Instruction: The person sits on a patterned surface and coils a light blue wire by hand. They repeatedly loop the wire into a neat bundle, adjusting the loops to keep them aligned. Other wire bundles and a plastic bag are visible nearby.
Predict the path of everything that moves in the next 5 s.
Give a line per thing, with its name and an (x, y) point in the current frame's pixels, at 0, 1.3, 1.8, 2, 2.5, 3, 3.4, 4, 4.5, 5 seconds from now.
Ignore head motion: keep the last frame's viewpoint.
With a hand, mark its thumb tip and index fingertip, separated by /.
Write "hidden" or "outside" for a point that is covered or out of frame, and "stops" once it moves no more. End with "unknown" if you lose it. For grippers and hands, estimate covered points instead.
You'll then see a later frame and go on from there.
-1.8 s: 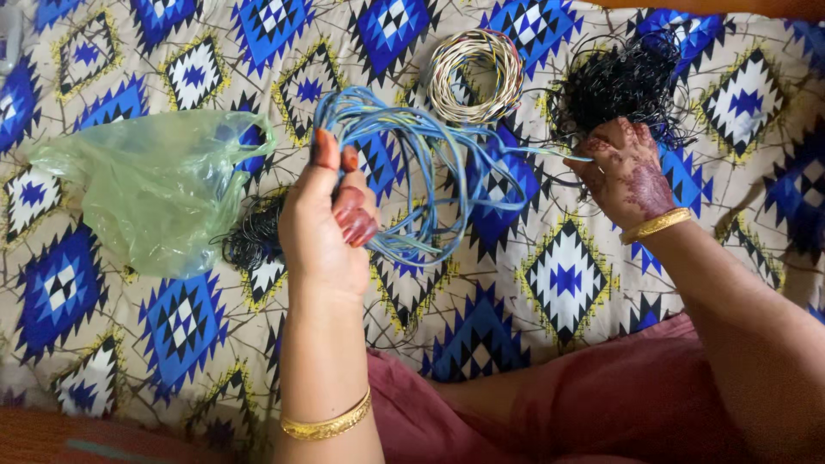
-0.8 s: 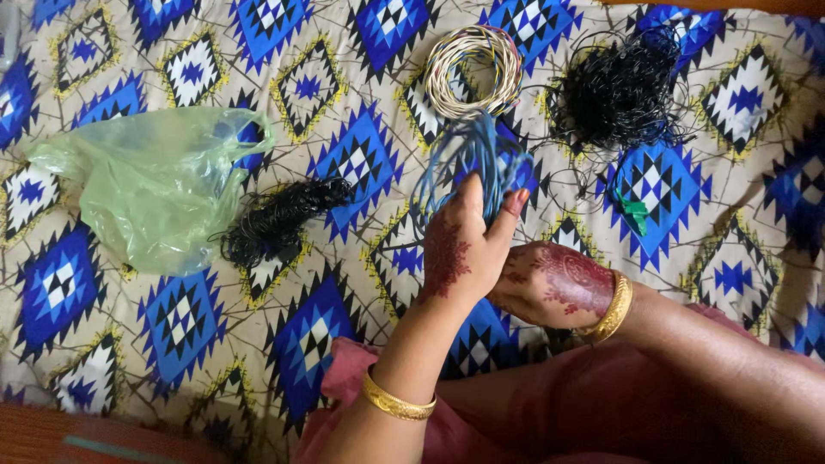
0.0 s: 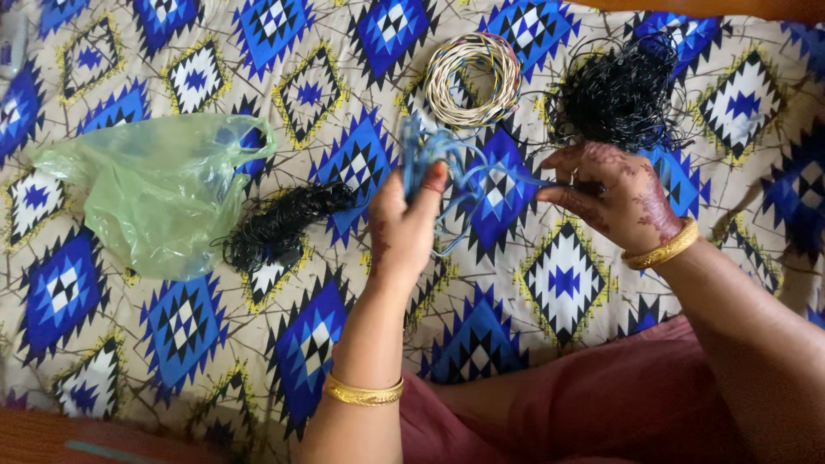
light blue wire coil: (445, 174) (473, 192) (391, 165) (463, 171) (514, 230) (549, 209) (514, 176) (496, 166) (464, 191) (504, 221)
left hand: (444, 172)/(438, 187) (489, 193)/(479, 193) (359, 150)/(379, 170) (478, 180)/(461, 194) (546, 254)/(518, 240) (564, 228)/(536, 207) (493, 200)/(482, 181) (446, 174)/(457, 188) (469, 191)/(456, 205) (505, 230)/(498, 223)
right hand: (538, 199)/(549, 167) (491, 252)/(489, 224) (596, 147)/(600, 138) (579, 191)/(589, 116) (533, 250)/(510, 206) (567, 208)/(560, 184) (553, 150)/(559, 171) (538, 153)/(540, 184) (506, 216)/(537, 116) (522, 214)/(530, 198)

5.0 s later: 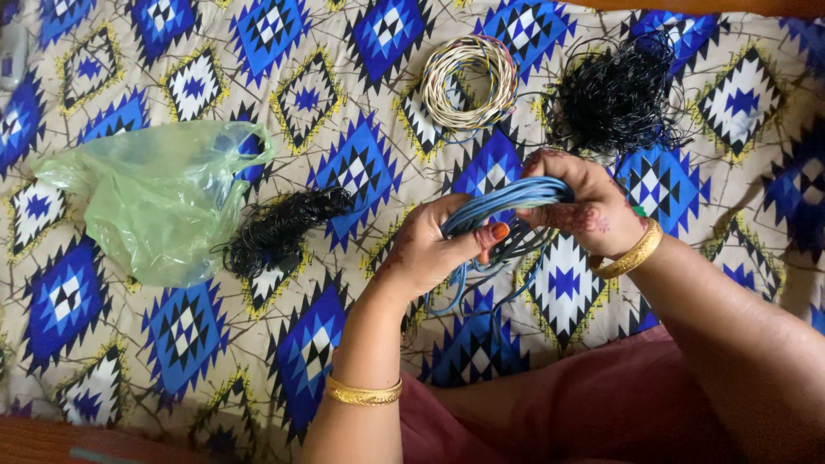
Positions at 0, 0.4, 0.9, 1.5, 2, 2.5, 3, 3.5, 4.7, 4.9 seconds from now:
light blue wire coil: (503, 222) (506, 214) (401, 166) (439, 164) (457, 179) (495, 176) (364, 166) (432, 198) (509, 205) (504, 221)
left hand: (503, 231)/(496, 224) (491, 196)/(491, 215) (380, 166)/(393, 177) (395, 161)/(422, 174) (391, 173)/(415, 198) (456, 176)/(469, 203) (316, 154)/(341, 176) (439, 200)/(438, 206) (502, 220)/(494, 211) (531, 233)/(502, 211)
right hand: (520, 215)/(528, 199) (519, 186)/(526, 162) (463, 255)/(468, 232) (482, 256)/(491, 229) (585, 150)/(541, 121) (530, 157)/(524, 168) (553, 152)/(555, 169) (547, 166)/(541, 130) (519, 202)/(521, 164) (514, 232)/(499, 181)

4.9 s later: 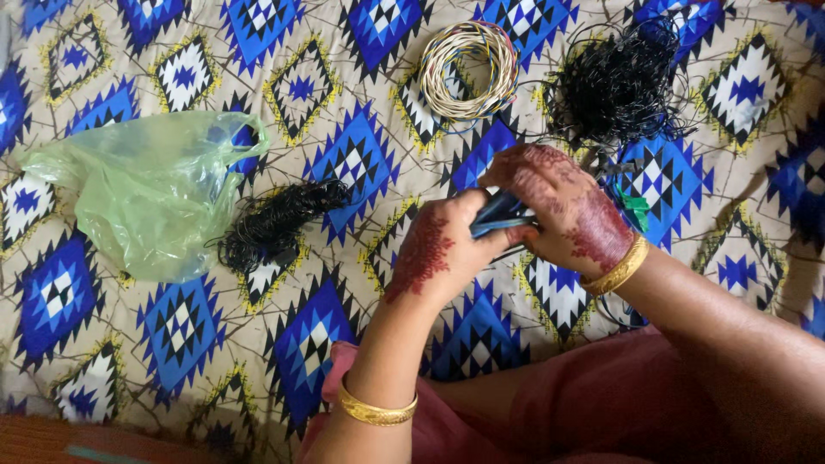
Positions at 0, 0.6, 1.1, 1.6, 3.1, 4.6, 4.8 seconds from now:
light blue wire coil: (503, 217) (504, 196) (537, 205) (517, 205) (483, 194) (382, 169) (365, 167)
left hand: (531, 229)/(501, 206) (482, 189)/(482, 185) (491, 194)/(523, 214) (478, 182)/(458, 185) (472, 180)/(471, 204) (289, 149)/(328, 194) (263, 157)/(313, 198)
right hand: (513, 227)/(498, 175) (529, 169)/(530, 157) (548, 154)/(546, 152) (533, 186)/(533, 175) (510, 191)/(517, 135) (575, 127)/(574, 119) (591, 129)/(594, 118)

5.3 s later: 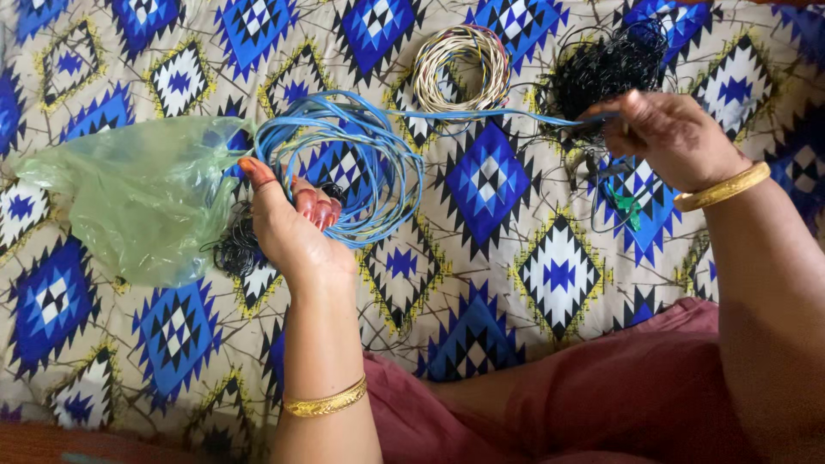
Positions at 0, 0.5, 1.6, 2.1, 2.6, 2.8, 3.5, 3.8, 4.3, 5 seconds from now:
light blue wire coil: (339, 168) (313, 170) (366, 176) (457, 197) (386, 174) (346, 174) (457, 199) (484, 219) (491, 237) (475, 227)
left hand: (233, 166)/(282, 191) (203, 173)/(263, 203) (294, 156)/(326, 190) (407, 170)/(424, 202) (314, 151)/(340, 197) (253, 159)/(294, 209) (441, 179)/(440, 209) (489, 225)/(481, 224) (477, 194)/(478, 240) (462, 192)/(470, 223)
right hand: (617, 102)/(589, 131) (609, 121)/(604, 134) (557, 148)/(552, 130) (524, 163)/(515, 122) (521, 159)/(519, 149) (516, 158)/(513, 146) (515, 204)/(534, 101) (498, 231)/(484, 190) (501, 230)/(489, 199) (496, 210)/(492, 173)

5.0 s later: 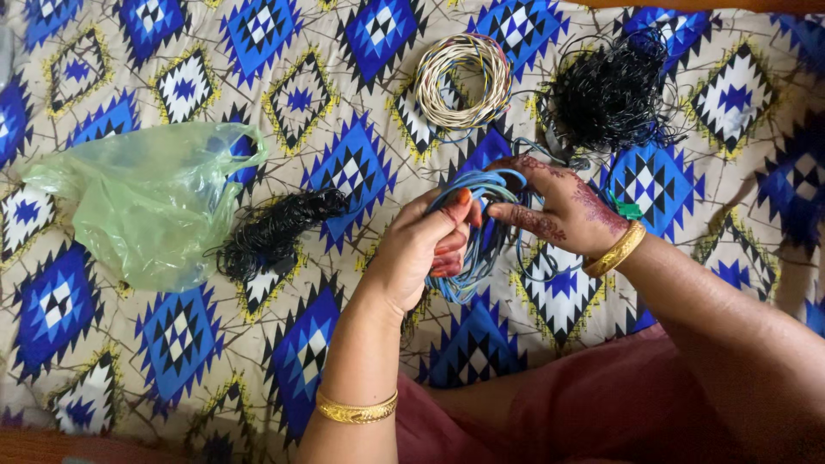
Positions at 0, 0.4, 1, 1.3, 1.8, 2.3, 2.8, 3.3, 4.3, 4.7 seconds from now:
light blue wire coil: (474, 229) (377, 183) (327, 181) (299, 182) (365, 177) (429, 187) (490, 205) (498, 218) (508, 231) (498, 224)
left hand: (461, 194)/(470, 225) (320, 155)/(359, 173) (253, 166)/(295, 172) (222, 177)/(261, 178) (314, 162)/(350, 166) (480, 183)/(472, 193) (534, 230)/(527, 238) (501, 204)/(501, 257) (530, 252)/(509, 245) (523, 254)/(507, 251)
right hand: (496, 212)/(492, 176) (531, 169)/(534, 180) (541, 153)/(541, 149) (563, 125)/(555, 140) (501, 211)/(493, 204) (486, 274)/(477, 262) (520, 215)/(538, 191) (530, 203)/(533, 184) (500, 246)/(481, 204) (510, 223)/(488, 199)

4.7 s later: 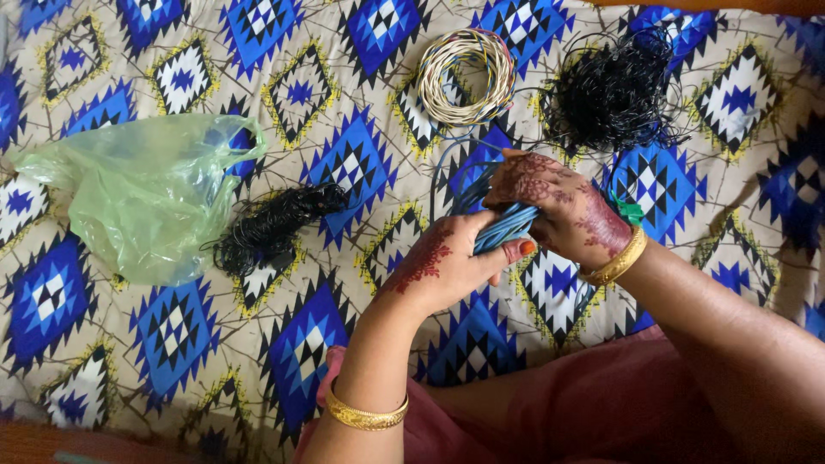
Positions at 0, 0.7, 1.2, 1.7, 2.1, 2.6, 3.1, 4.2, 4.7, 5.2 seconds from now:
light blue wire coil: (500, 222) (536, 220) (553, 211) (521, 193) (515, 193) (516, 190) (451, 180) (480, 183) (506, 224) (517, 190)
left hand: (526, 252)/(508, 249) (560, 244)/(558, 226) (559, 244)/(561, 239) (523, 212)/(523, 217) (503, 209)/(497, 198) (476, 173)/(479, 214) (413, 159)/(431, 185) (481, 210)/(476, 206) (525, 238)/(503, 226) (505, 216)/(480, 214)
right hand: (512, 220)/(491, 196) (530, 206)/(521, 187) (552, 149)/(571, 178) (517, 200)/(524, 170) (529, 159)/(525, 162) (531, 167)/(540, 175) (512, 188)/(503, 181) (496, 212)/(504, 126) (514, 241)/(504, 204) (537, 188)/(548, 177)

